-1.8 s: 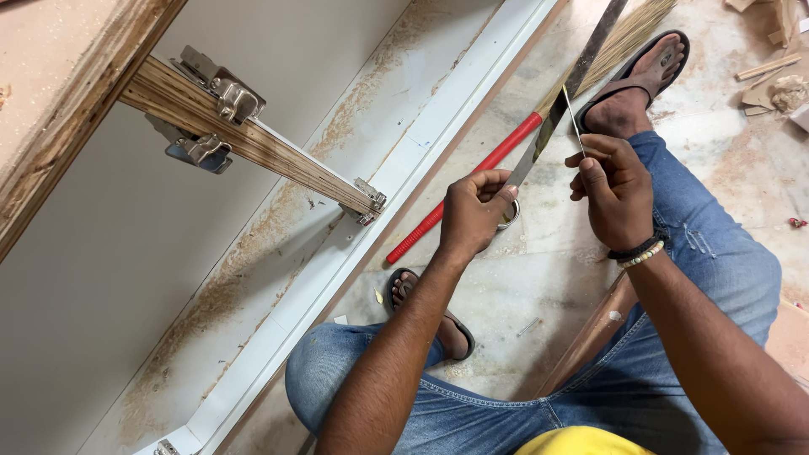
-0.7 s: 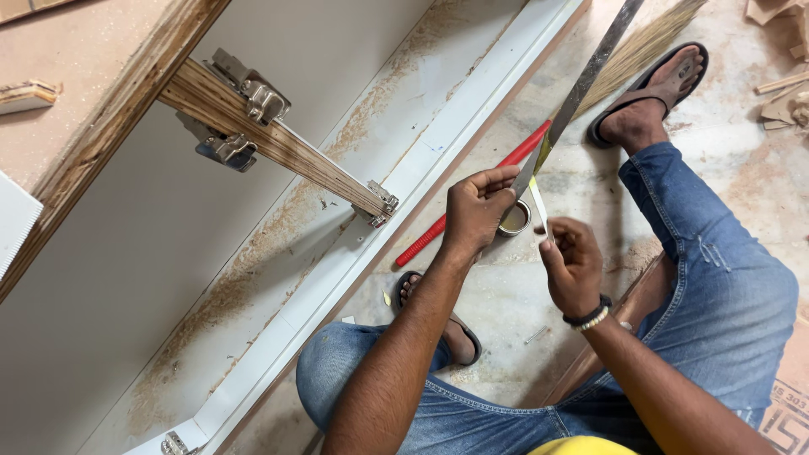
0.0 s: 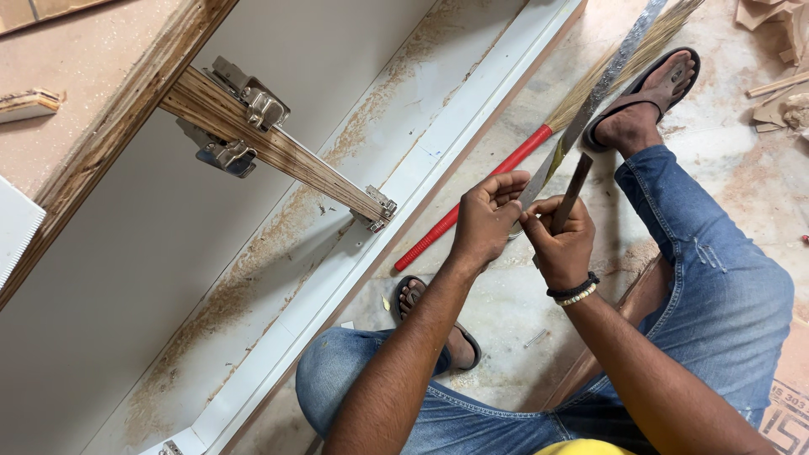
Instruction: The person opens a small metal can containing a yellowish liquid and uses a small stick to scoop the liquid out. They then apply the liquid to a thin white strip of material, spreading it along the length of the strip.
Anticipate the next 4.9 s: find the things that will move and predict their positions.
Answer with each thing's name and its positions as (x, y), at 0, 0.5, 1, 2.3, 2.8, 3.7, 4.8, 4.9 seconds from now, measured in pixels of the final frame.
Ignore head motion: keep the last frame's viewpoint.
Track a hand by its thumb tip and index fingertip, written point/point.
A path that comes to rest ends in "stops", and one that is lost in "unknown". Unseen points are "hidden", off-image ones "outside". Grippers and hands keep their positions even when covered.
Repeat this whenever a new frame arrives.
long thin grey edge-banding strip: (583, 116) (600, 98) (587, 87) (585, 88) (581, 97) (563, 97) (562, 111) (564, 108)
small flat white and dark applicator stick: (571, 193) (592, 171) (599, 113) (581, 121) (551, 165) (530, 184) (537, 184) (542, 175)
left hand: (518, 203)/(524, 176) (525, 199)/(528, 195) (524, 198)/(524, 192) (520, 193)/(520, 190) (521, 194)/(523, 192) (513, 196)/(516, 184) (522, 200)/(523, 185) (523, 208)/(525, 184)
right hand: (524, 214)/(541, 211) (588, 189)/(573, 170) (616, 147)/(606, 125) (578, 143)/(577, 129) (557, 169)/(556, 159) (528, 220)/(535, 200) (537, 202)/(542, 185) (534, 205)/(542, 190)

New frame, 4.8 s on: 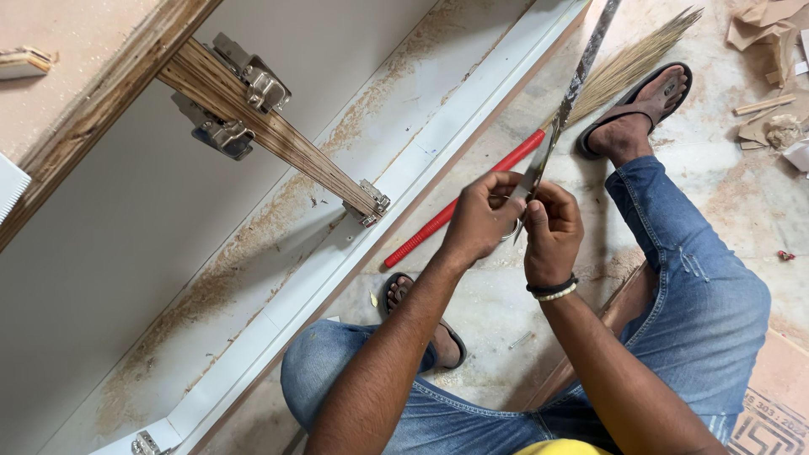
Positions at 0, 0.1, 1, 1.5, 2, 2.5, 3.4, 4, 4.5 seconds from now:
long thin grey edge-banding strip: (562, 114) (564, 111) (577, 109) (562, 112) (569, 110) (570, 107) (576, 110) (543, 133) (556, 108)
small flat white and dark applicator stick: (535, 185) (540, 177) (572, 153) (537, 199) (556, 168) (562, 134) (574, 166) (545, 168) (528, 211)
left hand: (519, 200)/(521, 185) (521, 208)/(523, 184) (515, 211)/(518, 186) (513, 206)/(511, 181) (515, 207)/(506, 180) (512, 207)/(505, 180) (512, 200)/(502, 183) (520, 201)/(511, 179) (511, 203)/(504, 174)
right hand: (535, 203)/(540, 187) (531, 206)/(539, 191) (584, 190)/(580, 174) (534, 236)/(542, 217) (560, 207)/(562, 190) (570, 176)/(571, 159) (577, 192)/(580, 172) (559, 195)/(553, 181) (525, 243)/(532, 227)

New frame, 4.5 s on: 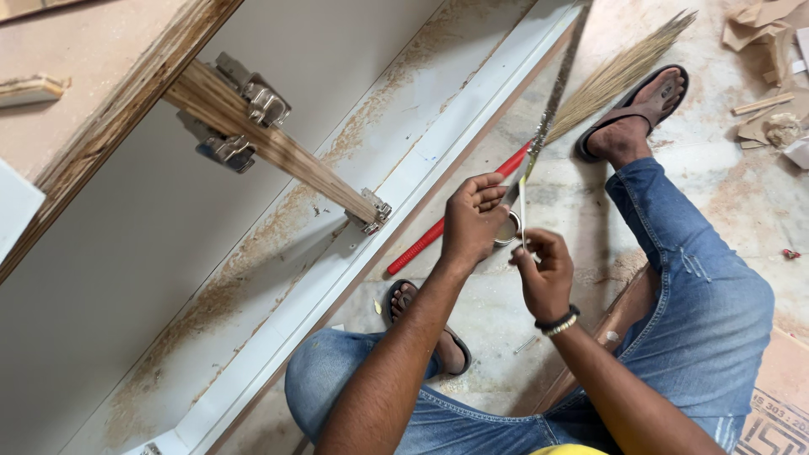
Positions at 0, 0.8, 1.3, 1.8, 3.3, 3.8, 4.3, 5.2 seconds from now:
long thin grey edge-banding strip: (549, 114) (563, 114) (571, 109) (551, 112) (583, 117) (579, 117) (554, 133) (558, 147)
small flat white and dark applicator stick: (523, 215) (560, 152) (539, 184) (519, 194) (603, 162) (555, 148) (548, 217) (579, 151)
left hand: (506, 207)/(498, 179) (508, 207)/(501, 184) (508, 206)/(501, 186) (503, 206)/(496, 184) (515, 211)/(521, 209) (516, 208)/(521, 205) stops
right hand: (520, 246)/(527, 230) (538, 181)/(536, 168) (537, 200)/(543, 189) (516, 229)/(528, 217) (612, 196)/(610, 190) (555, 184)/(566, 174) (558, 248)/(561, 236) (601, 176)/(591, 163)

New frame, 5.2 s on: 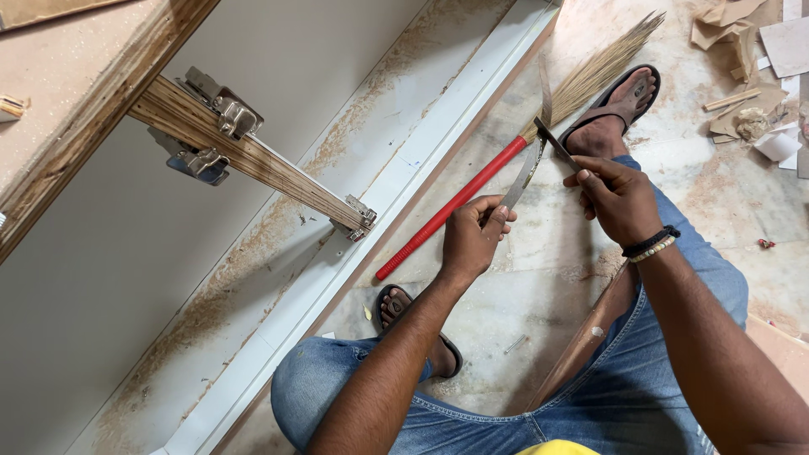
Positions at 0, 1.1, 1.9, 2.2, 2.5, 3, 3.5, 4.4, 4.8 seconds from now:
long thin grey edge-banding strip: (538, 145) (549, 124) (540, 129) (541, 124) (541, 128) (536, 134) (525, 138) (527, 164) (529, 142)
small flat white and dark applicator stick: (560, 149) (572, 151) (533, 166) (526, 207) (526, 197) (527, 180) (516, 224) (516, 195) (514, 241)
left hand: (504, 207)/(509, 202) (500, 205)/(504, 199) (502, 206)/(506, 200) (499, 203)/(503, 199) (499, 206)/(504, 203) (503, 208)/(505, 204) (498, 215)/(498, 189) (501, 217)/(490, 185) (482, 206)/(481, 180)
right hand: (583, 172)/(573, 160) (589, 188)/(584, 172) (554, 194)/(547, 180) (529, 243)/(534, 221) (559, 229)/(560, 209) (545, 215)/(539, 198) (514, 259)/(522, 234) (524, 234)/(526, 212) (516, 273)/(520, 250)

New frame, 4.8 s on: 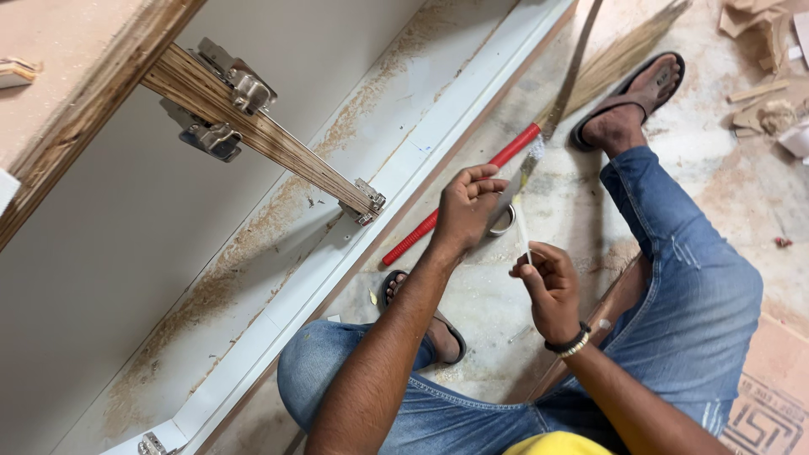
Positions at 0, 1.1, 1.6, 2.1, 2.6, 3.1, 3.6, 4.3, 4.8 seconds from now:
long thin grey edge-banding strip: (545, 133) (549, 158) (537, 175) (535, 175) (529, 170) (525, 172) (521, 169) (522, 171) (527, 165)
small flat white and dark applicator stick: (523, 233) (566, 185) (539, 198) (526, 214) (550, 179) (521, 189) (531, 229) (511, 201) (521, 237)
left hand: (493, 196)/(494, 169) (510, 224)/(504, 215) (514, 225)/(508, 218) (509, 225)/(511, 216) (506, 209)/(503, 205) (508, 209)/(505, 202) (498, 221)/(495, 193) (499, 222)/(489, 189) (496, 218)/(483, 179)
right hand: (523, 265)/(529, 242) (575, 216)/(572, 201) (551, 229)/(547, 213) (526, 249)/(533, 226) (560, 217)/(561, 197) (532, 224)/(531, 204) (538, 262)/(542, 241) (522, 234)/(521, 214) (527, 268)/(532, 248)

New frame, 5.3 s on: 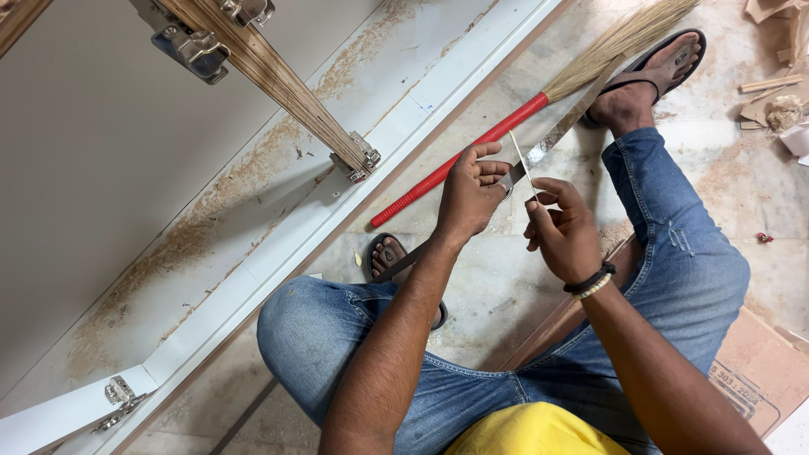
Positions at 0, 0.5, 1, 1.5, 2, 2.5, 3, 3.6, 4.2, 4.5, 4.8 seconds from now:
long thin grey edge-banding strip: (550, 140) (510, 167) (556, 100) (580, 75) (572, 89) (587, 65) (555, 93) (539, 97) (549, 102) stops
small flat white and dark applicator stick: (523, 167) (528, 191) (575, 121) (617, 70) (679, 37) (673, 29) (580, 90) (552, 190) (516, 197) (521, 205) (521, 204)
left hand: (504, 185)/(497, 146) (498, 176)/(492, 139) (523, 133)/(522, 149) (530, 131)/(533, 144) (511, 149)/(503, 162) (528, 127)/(520, 139) (536, 120)/(532, 129) (520, 133)/(516, 136) (527, 140)/(521, 138) (523, 141)/(516, 141) (522, 144)/(516, 143)
right hand: (530, 206)/(535, 185) (524, 209)/(529, 187) (575, 146)/(579, 116) (617, 93)/(622, 65) (687, 31)/(686, 23) (681, 22)/(679, 2) (586, 93)/(580, 82) (568, 195)/(563, 191) (520, 201)/(516, 192) (529, 215)/(530, 206) (531, 211)/(523, 210)

